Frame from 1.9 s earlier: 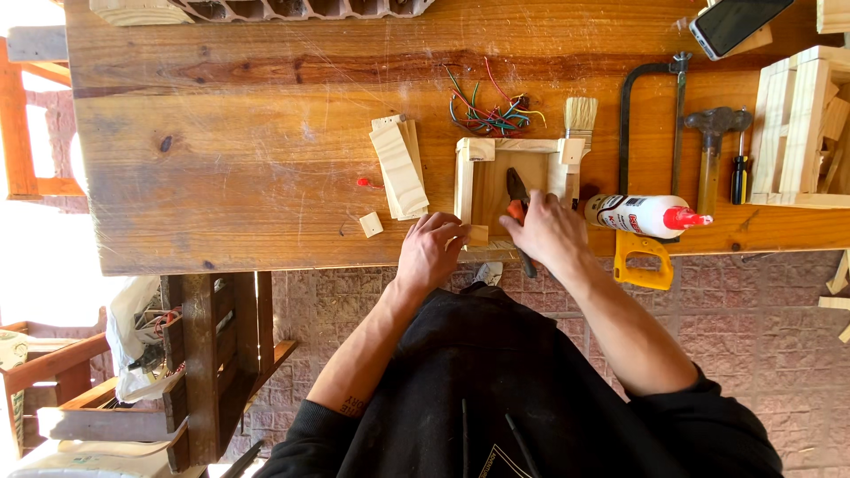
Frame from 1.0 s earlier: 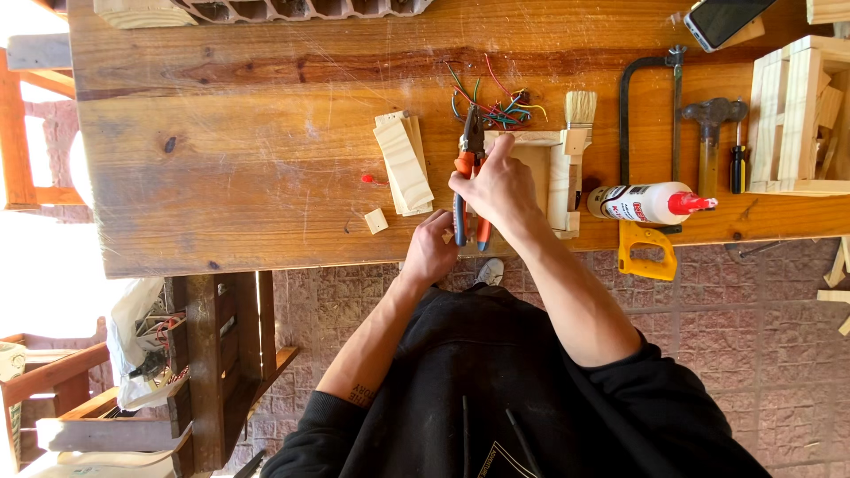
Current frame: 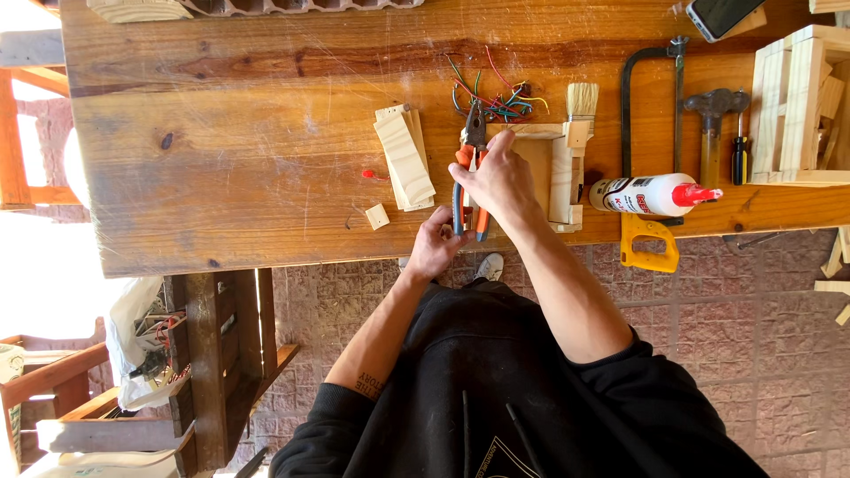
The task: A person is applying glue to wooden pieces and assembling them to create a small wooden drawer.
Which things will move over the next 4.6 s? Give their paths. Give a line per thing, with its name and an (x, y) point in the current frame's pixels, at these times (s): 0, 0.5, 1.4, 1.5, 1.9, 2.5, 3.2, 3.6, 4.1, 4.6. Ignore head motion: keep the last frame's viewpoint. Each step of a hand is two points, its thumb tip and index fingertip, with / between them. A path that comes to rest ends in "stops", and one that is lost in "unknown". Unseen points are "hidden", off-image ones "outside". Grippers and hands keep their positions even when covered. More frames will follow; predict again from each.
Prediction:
right hand: (456, 164)/(488, 146) (460, 161)/(490, 148) (462, 166)/(495, 151) (463, 165)/(496, 153) (470, 182)/(501, 163) (473, 190)/(495, 169) (483, 190)/(495, 172) stops

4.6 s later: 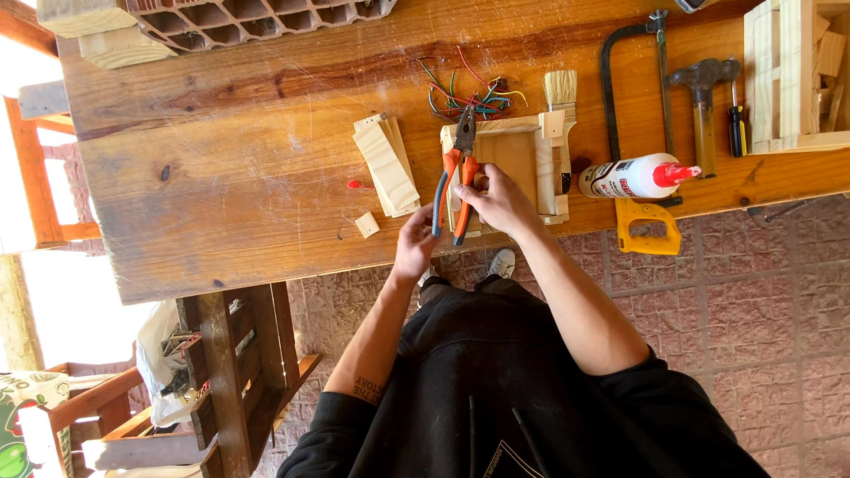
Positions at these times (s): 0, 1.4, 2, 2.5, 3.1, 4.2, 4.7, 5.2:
white glue bottle with red nozzle: (635, 178) (635, 178) (635, 178) (635, 178) (635, 178) (675, 189) (683, 232) (692, 226)
small square wooden piece: (367, 224) (367, 224) (367, 224) (367, 224) (367, 224) (367, 224) (395, 253) (553, 210)
left hand: (448, 234)/(446, 208) (451, 146)/(453, 125) (446, 146)/(446, 116) (413, 163)/(407, 133) (414, 255)/(396, 235) (415, 256)/(415, 246) (403, 261)/(391, 250) (554, 228)/(553, 196)
right hand: (457, 187)/(473, 169) (479, 140)/(477, 139) (482, 135)/(477, 138) (505, 179)/(506, 167) (566, 251)/(569, 262) (643, 233)/(656, 183) (633, 251)/(659, 219) (651, 244)/(677, 211)

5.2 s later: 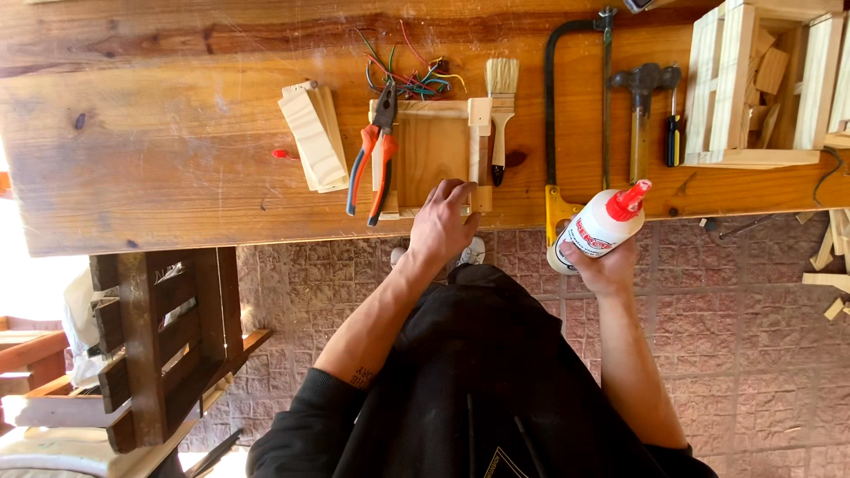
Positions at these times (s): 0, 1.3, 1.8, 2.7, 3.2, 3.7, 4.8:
white glue bottle with red nozzle: (600, 227) (551, 201) (546, 196) (544, 197) (544, 196) stops
small square wooden piece: (478, 199) (457, 247) (451, 262) (447, 239) stops
left hand: (473, 217)/(473, 184) (466, 267)/(455, 236) (458, 278)/(444, 251) (449, 254)/(433, 204) (455, 256)/(437, 206) stops
right hand: (562, 242)/(591, 211) (572, 231)/(576, 190) (568, 221)/(571, 176) (567, 224)/(578, 180) (575, 219)/(579, 180) (576, 221)/(584, 178) (574, 217)/(576, 171)

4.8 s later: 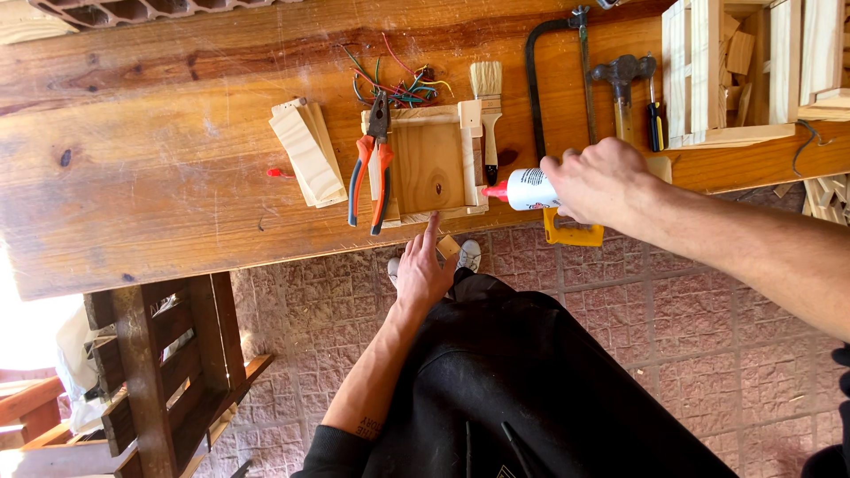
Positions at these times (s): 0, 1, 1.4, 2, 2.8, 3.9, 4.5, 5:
white glue bottle with red nozzle: (538, 189) (538, 195) (535, 203) (541, 206) (550, 214) (551, 220) (570, 227) (566, 183)
small square wooden piece: (448, 247) (447, 247) (447, 248) (447, 249) (450, 216) (475, 207) (487, 210) (475, 200)
left hand: (455, 260)/(434, 212) (455, 260)/(435, 212) (455, 260)/(434, 212) (455, 261)/(434, 212) (454, 232)/(437, 200) (466, 219)/(472, 191) (487, 231)/(478, 202) (473, 214)/(468, 187)
right hand: (569, 212)/(565, 167) (572, 211)/(565, 170) (565, 224)/(557, 179) (569, 227)/(563, 182) (557, 245)/(563, 199) (559, 255)/(560, 203) (576, 267)/(575, 203) (537, 210)/(553, 171)

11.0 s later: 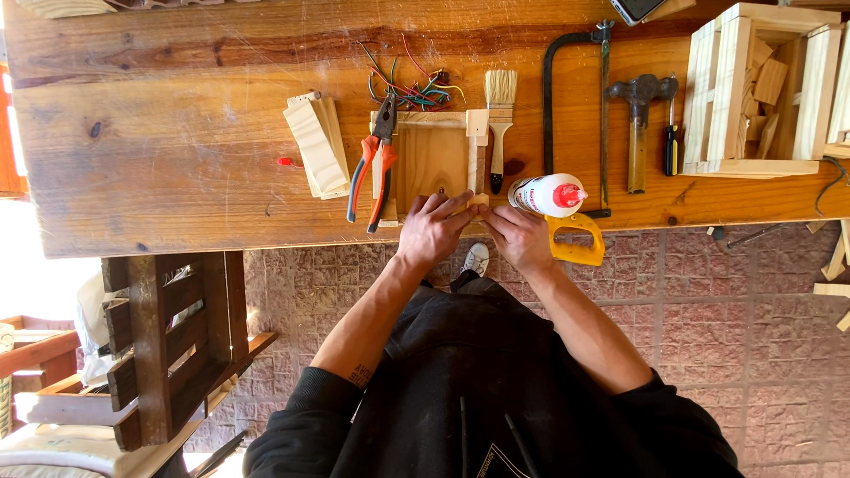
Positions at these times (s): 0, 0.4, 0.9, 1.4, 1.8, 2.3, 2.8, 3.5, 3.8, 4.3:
left hand: (469, 220)/(477, 211) (469, 221)/(477, 210) (461, 227)/(475, 211) (461, 225)/(474, 212) (460, 226)/(474, 210) (459, 225)/(473, 214) (458, 225)/(474, 212) (470, 210)/(480, 203) (473, 142)/(482, 111) (477, 137)/(479, 124)
right hand: (482, 216)/(478, 213) (488, 221)/(484, 221) (495, 226)/(486, 224) (497, 227)/(486, 225) (497, 229)/(484, 227) (497, 229)/(483, 225) (499, 228)/(481, 221) (490, 222)/(479, 215) (494, 222)/(478, 207) (501, 246)/(493, 228)

